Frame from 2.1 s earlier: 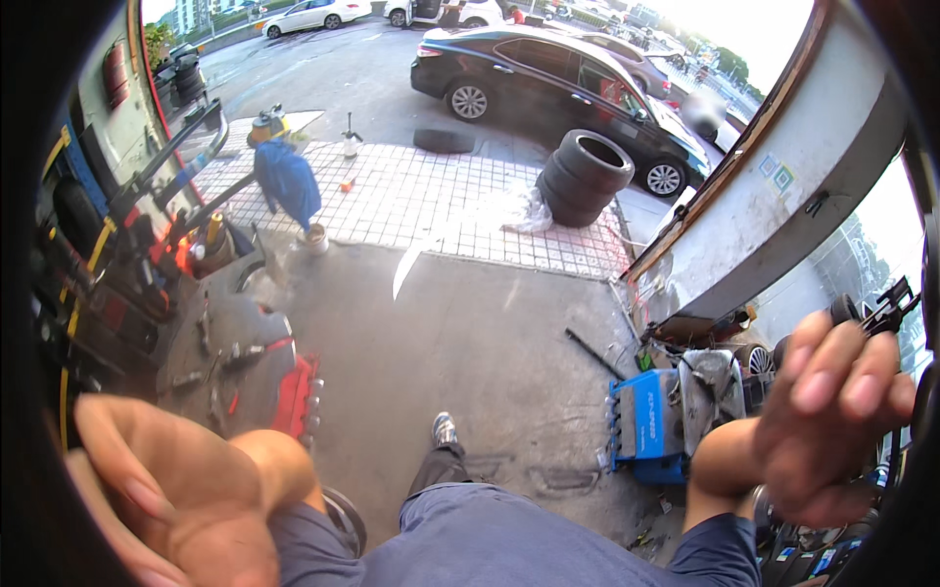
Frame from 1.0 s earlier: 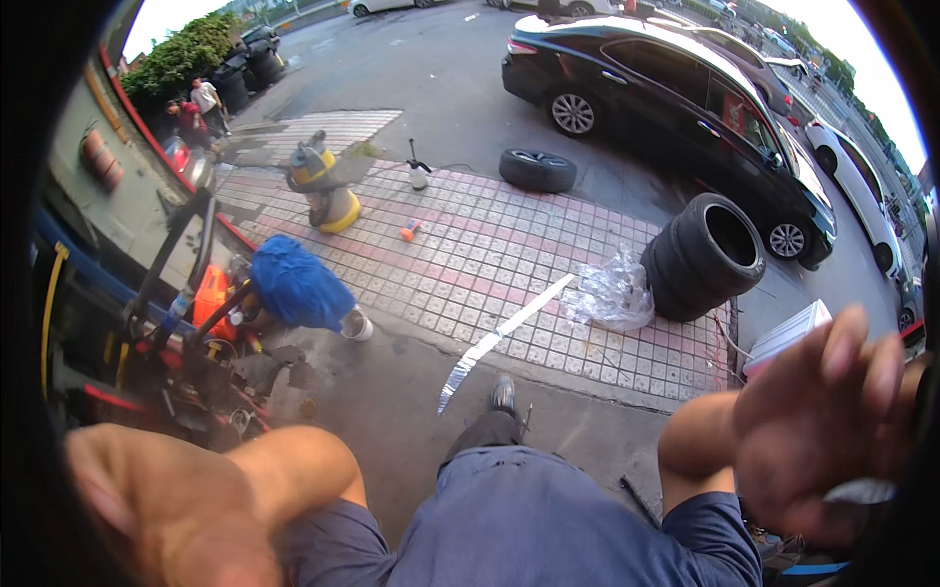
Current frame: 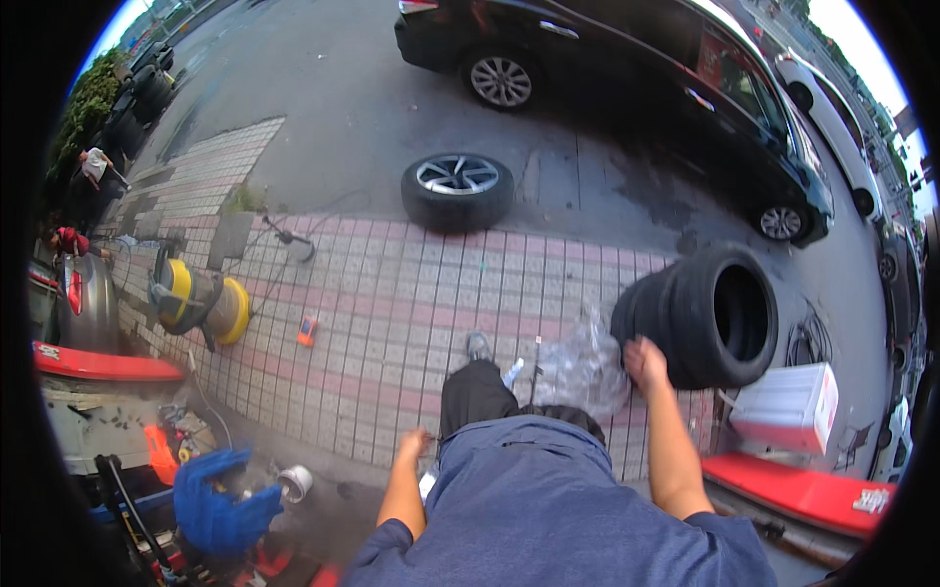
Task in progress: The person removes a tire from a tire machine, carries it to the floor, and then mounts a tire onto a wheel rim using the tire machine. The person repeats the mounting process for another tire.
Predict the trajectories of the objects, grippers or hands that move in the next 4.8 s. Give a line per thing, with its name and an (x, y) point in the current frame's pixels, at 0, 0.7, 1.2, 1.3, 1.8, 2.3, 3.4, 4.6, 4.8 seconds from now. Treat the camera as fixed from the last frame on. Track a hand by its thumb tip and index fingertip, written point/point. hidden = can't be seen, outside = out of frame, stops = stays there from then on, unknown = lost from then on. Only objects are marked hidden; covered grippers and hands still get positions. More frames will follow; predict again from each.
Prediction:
car wheel with black tire and black-silver alloy rim: (457, 189) (457, 189) (457, 189) (457, 189) (457, 189) (455, 193) (468, 218) (450, 240) (453, 258)
left hand: (421, 431)/(425, 436) (420, 265)/(412, 267) (494, 298)/(500, 303) (486, 277)/(489, 286) (456, 202)/(455, 222) (476, 209)/(474, 224) (528, 218)/(534, 233) (459, 187)/(471, 203) (462, 221)/(471, 234)
right hand: (642, 350)/(633, 350) (633, 222)/(625, 239) (553, 108)/(553, 124) (537, 101)/(540, 118) (458, 135)/(466, 148) (444, 170)/(446, 183) (443, 201)/(453, 211) (430, 176)/(419, 193) (429, 208)/(420, 224)

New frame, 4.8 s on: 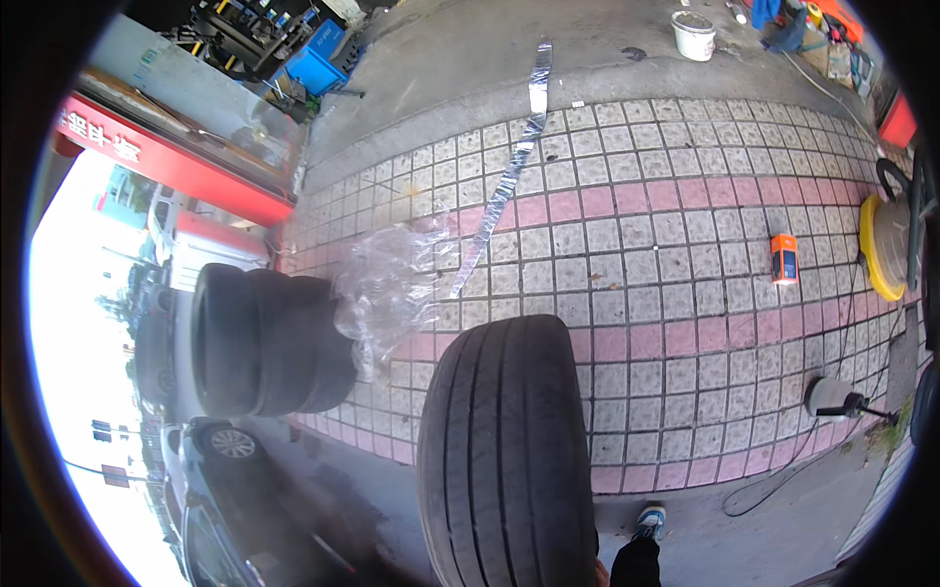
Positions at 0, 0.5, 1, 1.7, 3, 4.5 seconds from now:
car wheel with black tire and black-silver alloy rim: (507, 452) (421, 163) outside outside outside outside
left hand: (465, 529)/(476, 496) (346, 145)/(383, 178) (371, 66)/(398, 85) outside (381, 2)/(386, 14) outside
right hand: (575, 546)/(600, 513) (492, 21)/(539, 52) outside outside outside outside

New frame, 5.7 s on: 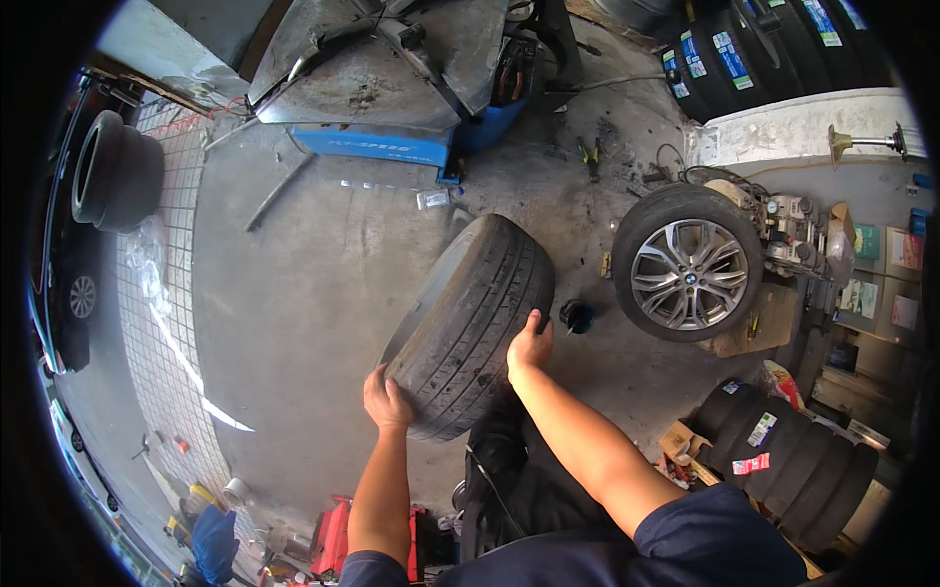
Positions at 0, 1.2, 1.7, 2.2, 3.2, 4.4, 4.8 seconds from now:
car wheel with black tire and black-silver alloy rim: (467, 326) (497, 235) (462, 305) (428, 399) (436, 488) (456, 450) (416, 399)
small red-handled valve core tool: hidden hidden hidden hidden outside (542, 400) (496, 408)
left hand: (390, 379)/(384, 366) (495, 298)/(449, 284) (483, 304)/(432, 292) (428, 419)/(382, 407) outside (466, 472)/(439, 468) (345, 410)/(334, 400)
right hand: (536, 308)/(548, 315) (515, 200)/(531, 197) (610, 135)/(567, 124) (401, 288)/(415, 299) (427, 485)/(410, 477) (546, 403)/(551, 401) (496, 411)/(500, 408)

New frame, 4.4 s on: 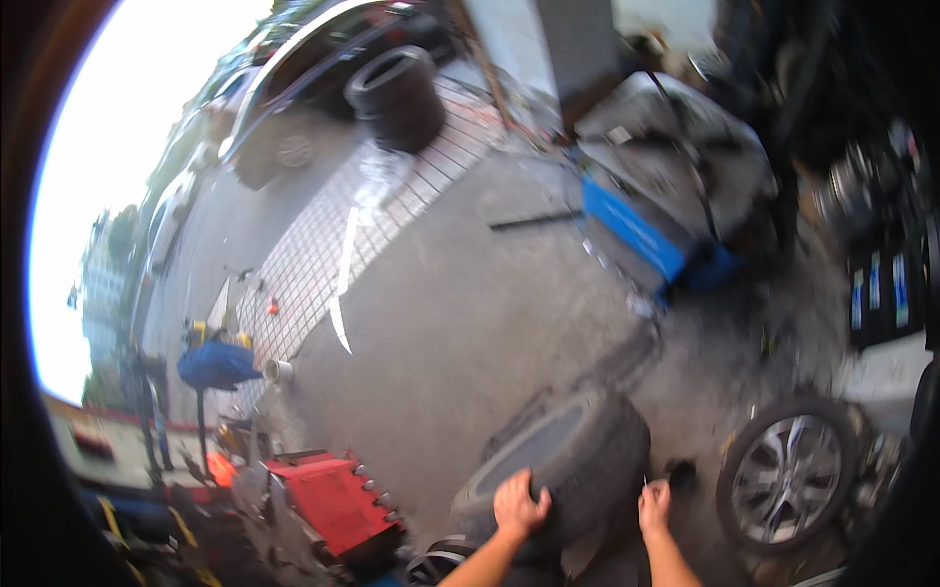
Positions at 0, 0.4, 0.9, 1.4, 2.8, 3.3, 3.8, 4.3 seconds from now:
car wheel with black tire and black-silver alloy rim: (558, 467) (549, 418) (534, 408) (551, 409) (569, 399) stops
small red-handled valve core tool: (645, 483) (591, 478) (567, 473) (540, 486) (533, 472) (535, 472) (539, 474) (545, 481)
left hand: (548, 490)/(530, 471) (502, 373)/(499, 362) (483, 344)/(483, 349) (489, 396)/(488, 373) (543, 348)/(540, 340) stops
right hand: (645, 487)/(650, 488) (590, 480)/(593, 481) (563, 471)/(561, 469) (536, 483)/(529, 489) (533, 470)/(533, 475) (533, 471)/(536, 475) (533, 474)/(539, 474) (557, 476)/(546, 474)

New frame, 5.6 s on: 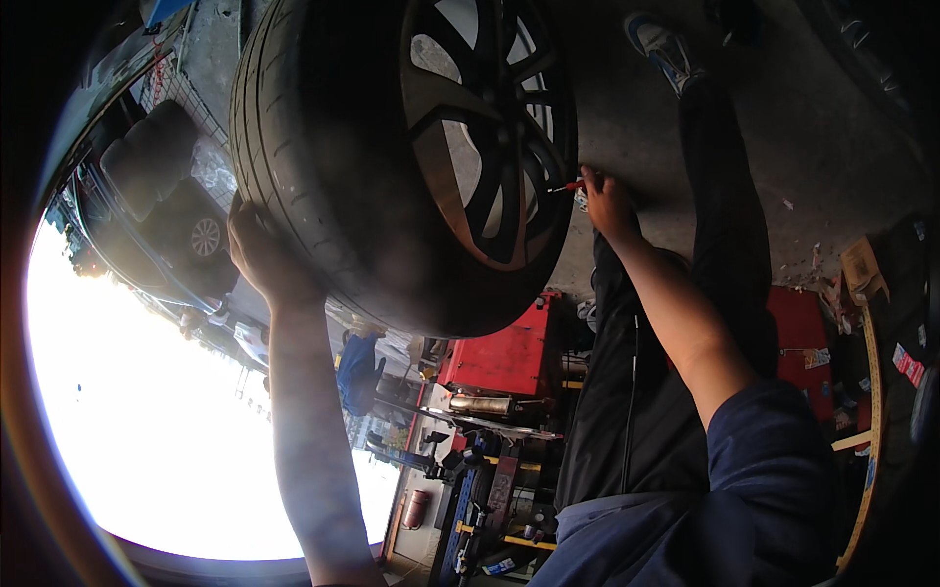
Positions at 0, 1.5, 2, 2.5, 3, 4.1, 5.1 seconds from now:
car wheel with black tire and black-silver alloy rim: (404, 154) (352, 166) (360, 156) (384, 136) (406, 121) stops
small red-handled valve core tool: (571, 186) hidden hidden hidden (592, 177) (593, 183) (600, 175)
left hand: (244, 210)/(260, 177) (274, 194)/(254, 191) (271, 189)/(256, 189) (273, 182)/(257, 178) (290, 187)/(263, 179) (303, 194)/(270, 186) (317, 191)/(273, 187)
right hand: (582, 166)/(589, 183) (592, 165)/(598, 174) (598, 179)/(596, 172) (594, 174)/(597, 175) (588, 170)/(601, 179) (591, 178)/(596, 181) (601, 174)/(601, 174)

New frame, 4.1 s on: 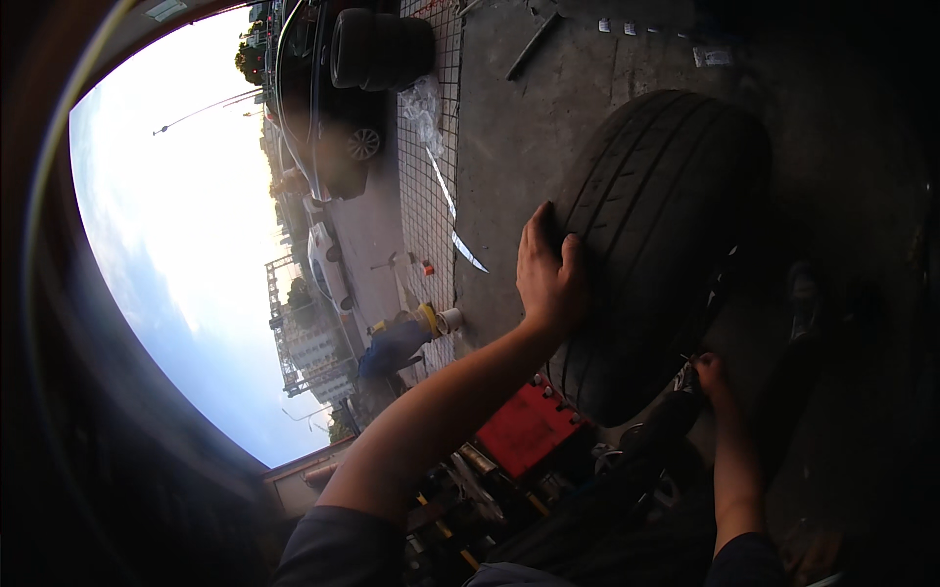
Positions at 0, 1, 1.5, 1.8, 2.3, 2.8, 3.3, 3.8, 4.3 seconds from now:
car wheel with black tire and black-silver alloy rim: (655, 252) (656, 253) (663, 251) (662, 253) (659, 257) (660, 249) (612, 320) (598, 377) (587, 439)
left hand: (571, 236)/(544, 205) (581, 243)/(547, 209) (584, 251)/(549, 213) (583, 248)/(547, 212) (587, 256)/(549, 219) (601, 279)/(560, 237) (612, 315)/(572, 280) (597, 372)/(563, 346) (597, 475)/(584, 468)
right hand: (693, 357)/(694, 361) (700, 359)/(699, 359) (699, 363)/(698, 358) (692, 362)/(689, 359) (697, 361)/(696, 360) (743, 329)/(740, 331) (856, 168)/(852, 182) (740, 236)/(752, 233) (594, 405)/(603, 398)

